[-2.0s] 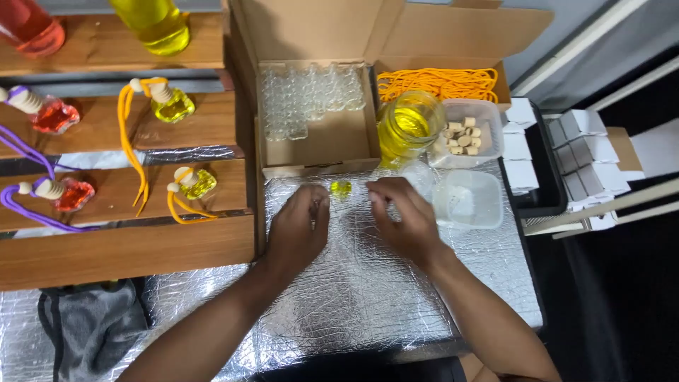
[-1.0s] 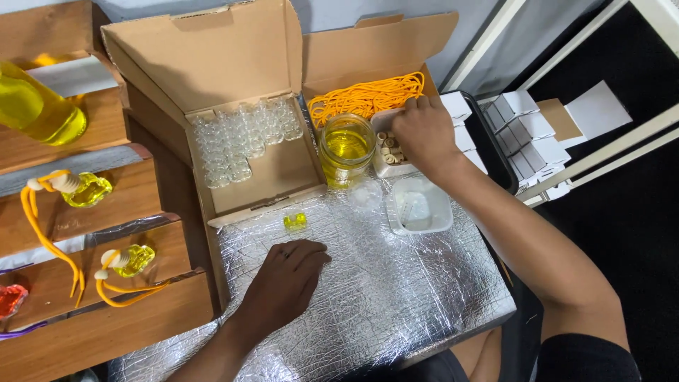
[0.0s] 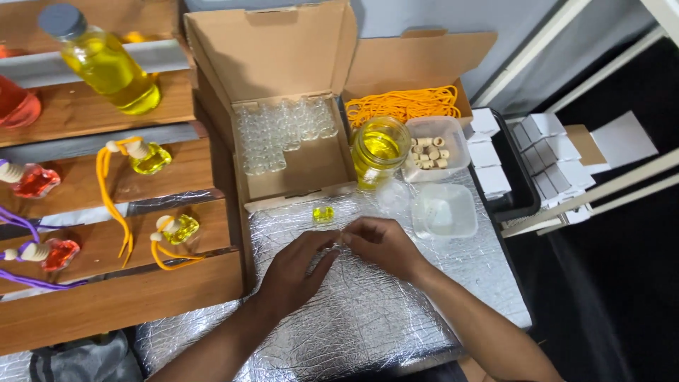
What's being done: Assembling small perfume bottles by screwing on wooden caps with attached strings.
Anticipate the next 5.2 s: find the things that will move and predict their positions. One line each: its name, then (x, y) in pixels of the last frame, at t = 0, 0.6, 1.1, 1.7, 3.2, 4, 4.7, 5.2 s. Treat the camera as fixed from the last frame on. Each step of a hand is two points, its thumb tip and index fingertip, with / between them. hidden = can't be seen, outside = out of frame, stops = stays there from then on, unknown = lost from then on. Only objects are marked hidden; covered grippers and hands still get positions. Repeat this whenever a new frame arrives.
wooden bottle cap: (343, 233) (338, 248) (334, 242) (335, 245) hidden hidden (323, 233) (330, 237)
orange cord: hidden hidden hidden hidden hidden (428, 138) (382, 191) (385, 190)
left hand: (337, 257)/(339, 235) (333, 252)/(337, 240) (329, 247)/(335, 236) (330, 248)/(335, 233) (343, 267)/(344, 257) (337, 264)/(340, 258) (322, 238)/(324, 223) (328, 244)/(330, 227)
right hand: (345, 238)/(341, 241) (341, 239)/(341, 256) (339, 246)/(327, 235) (342, 250)/(328, 233) (378, 101)/(366, 99) (399, 195)/(394, 195) (338, 244)/(341, 250) (340, 241)/(343, 247)

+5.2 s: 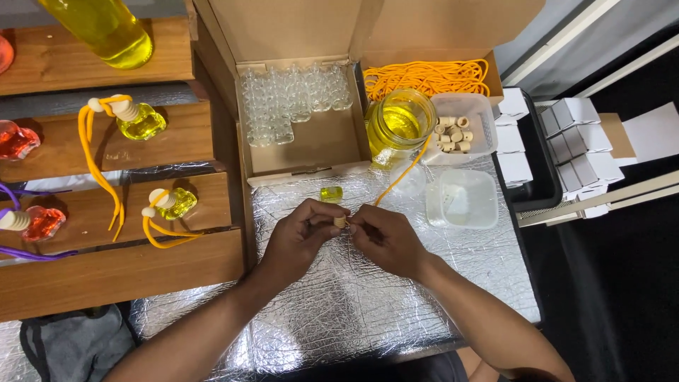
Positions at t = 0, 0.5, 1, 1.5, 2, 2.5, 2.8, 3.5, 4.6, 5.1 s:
right hand: (350, 226)/(353, 233) (348, 220)/(344, 216) (345, 225)/(336, 217) (346, 226)/(338, 222) (349, 223)/(344, 221) (347, 227)/(342, 224) (349, 223)/(342, 220) (348, 223)/(340, 222) (348, 222)/(340, 220) (351, 219)/(345, 203)

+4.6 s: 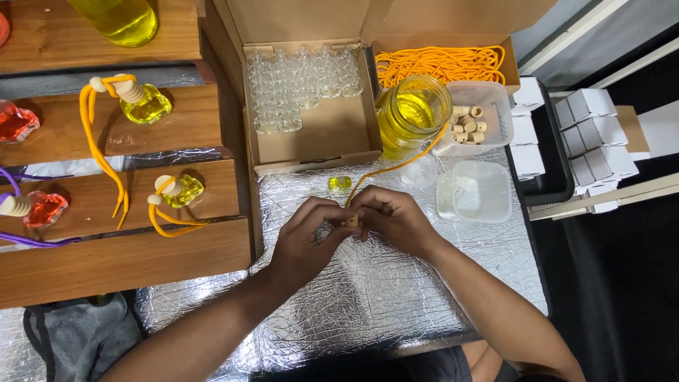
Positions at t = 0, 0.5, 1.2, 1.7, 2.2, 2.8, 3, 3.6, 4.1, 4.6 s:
wooden bottle cap: (352, 221) (349, 212) (347, 208) (350, 208) (349, 211) (349, 213) (352, 210) stops
left hand: (353, 223)/(353, 212) (347, 217)/(347, 200) (349, 218)/(345, 198) (345, 212)/(344, 200) (337, 208)/(341, 206) (337, 212)/(337, 211) (330, 211)/(330, 211) (332, 206)/(332, 191) (340, 208)/(343, 203) (332, 209)/(342, 193)
right hand: (356, 212)/(348, 210) (358, 209)/(352, 193) (357, 214)/(352, 198) (350, 222)/(351, 196) (354, 220)/(349, 205) (356, 221)/(349, 206) (358, 218)/(351, 201) stops

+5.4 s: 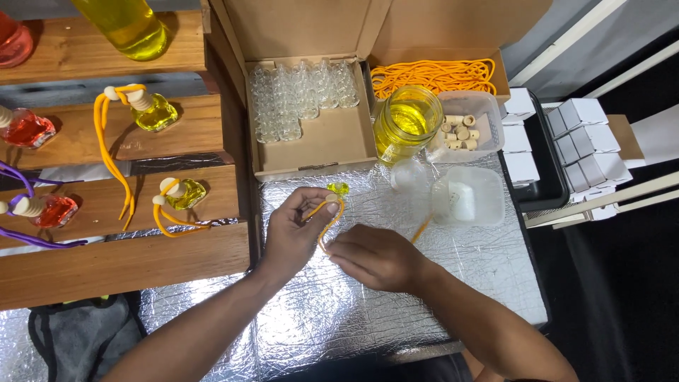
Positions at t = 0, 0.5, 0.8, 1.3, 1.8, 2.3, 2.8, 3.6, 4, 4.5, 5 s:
wooden bottle cap: (332, 199) (347, 212) (351, 217) (351, 214) (362, 203) (361, 204) (368, 199) (356, 219) (353, 215) (357, 214) (362, 206)
orange cord: (325, 247) (350, 262) (352, 265) (355, 264) (368, 256) (369, 251) (381, 243) (358, 232) (356, 233) (347, 249) (339, 249)
left hand: (335, 207)/(331, 195) (345, 221)/(344, 205) (347, 217)/(347, 212) (340, 214)/(336, 219) (343, 220)/(339, 227) (346, 228)/(337, 236) (347, 242)/(339, 246) (347, 223)/(349, 214) (346, 219)/(345, 212) (346, 220)/(350, 207) (342, 223)/(350, 208)
right hand: (335, 259)/(324, 251) (344, 228)/(345, 200) (351, 226)/(346, 210) (352, 222)/(348, 207) (362, 209)/(359, 193) (361, 209)/(358, 193) (370, 203)/(366, 189) (354, 223)/(351, 211) (354, 223)/(350, 209) (358, 220)/(355, 206) (363, 211)/(358, 196)

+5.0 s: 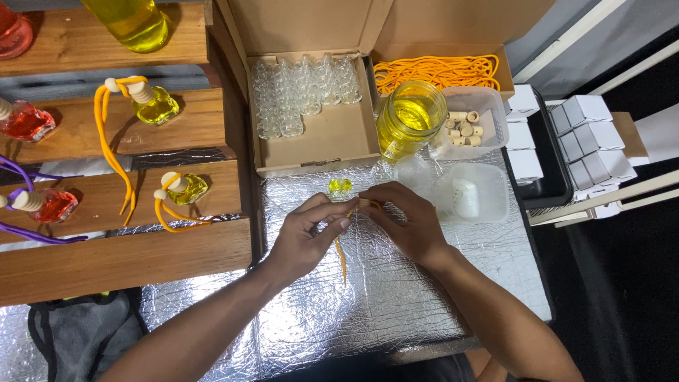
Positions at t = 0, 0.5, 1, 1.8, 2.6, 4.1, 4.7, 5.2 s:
wooden bottle cap: (364, 203) (368, 199) (370, 198) (360, 220) (367, 198) (351, 206) (348, 222) (354, 217)
orange cord: (341, 246) (343, 225) (350, 221) (365, 243) (362, 241) (360, 248) (352, 253) (344, 255)
left hand: (344, 220)/(353, 204) (340, 221)/(355, 199) (341, 226)/(357, 201) (361, 232)/(355, 225) (337, 285)/(325, 297) (339, 219)/(348, 203) (347, 218)/(349, 223) (358, 229)/(355, 230)
right hand: (365, 208)/(360, 193) (369, 205)/(366, 190) (373, 205)/(367, 189) (364, 226)/(363, 210) (369, 205)/(369, 191) (357, 210)/(354, 199) (353, 231)/(351, 220) (359, 222)/(356, 211)

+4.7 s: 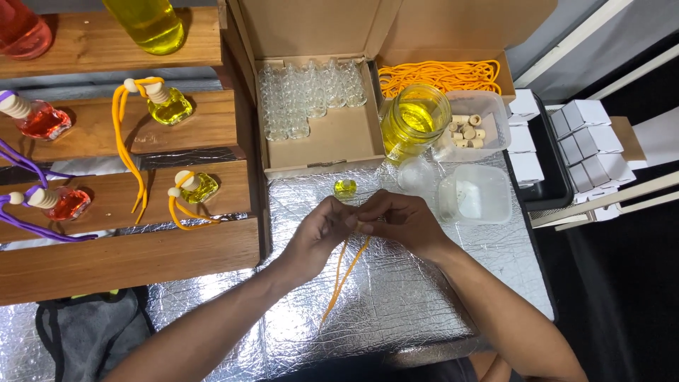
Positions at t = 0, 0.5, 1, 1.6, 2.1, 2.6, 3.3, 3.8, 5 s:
wooden bottle cap: (355, 221) (361, 216) (372, 201) (375, 194) (364, 204) (360, 207) (362, 207) (362, 227) (371, 206)
orange cord: (360, 251) (352, 253) (361, 249) (387, 244) (386, 249) (386, 249) (384, 248) (376, 267) (371, 258)
left hand: (354, 217)/(357, 222) (366, 228)/(362, 228) (369, 242)/(362, 242) (374, 308)/(372, 299) (350, 210)/(352, 194) (355, 216)/(360, 203) (348, 213)/(358, 199) (365, 220)/(361, 214) (372, 288)/(370, 280)
right hand: (360, 230)/(358, 219) (366, 222)/(363, 211) (375, 207)/(377, 196) (379, 198)/(380, 188) (369, 209)/(368, 197) (368, 210)/(368, 198) (371, 211)/(369, 201) (365, 229)/(365, 219) (374, 206)/(377, 198)

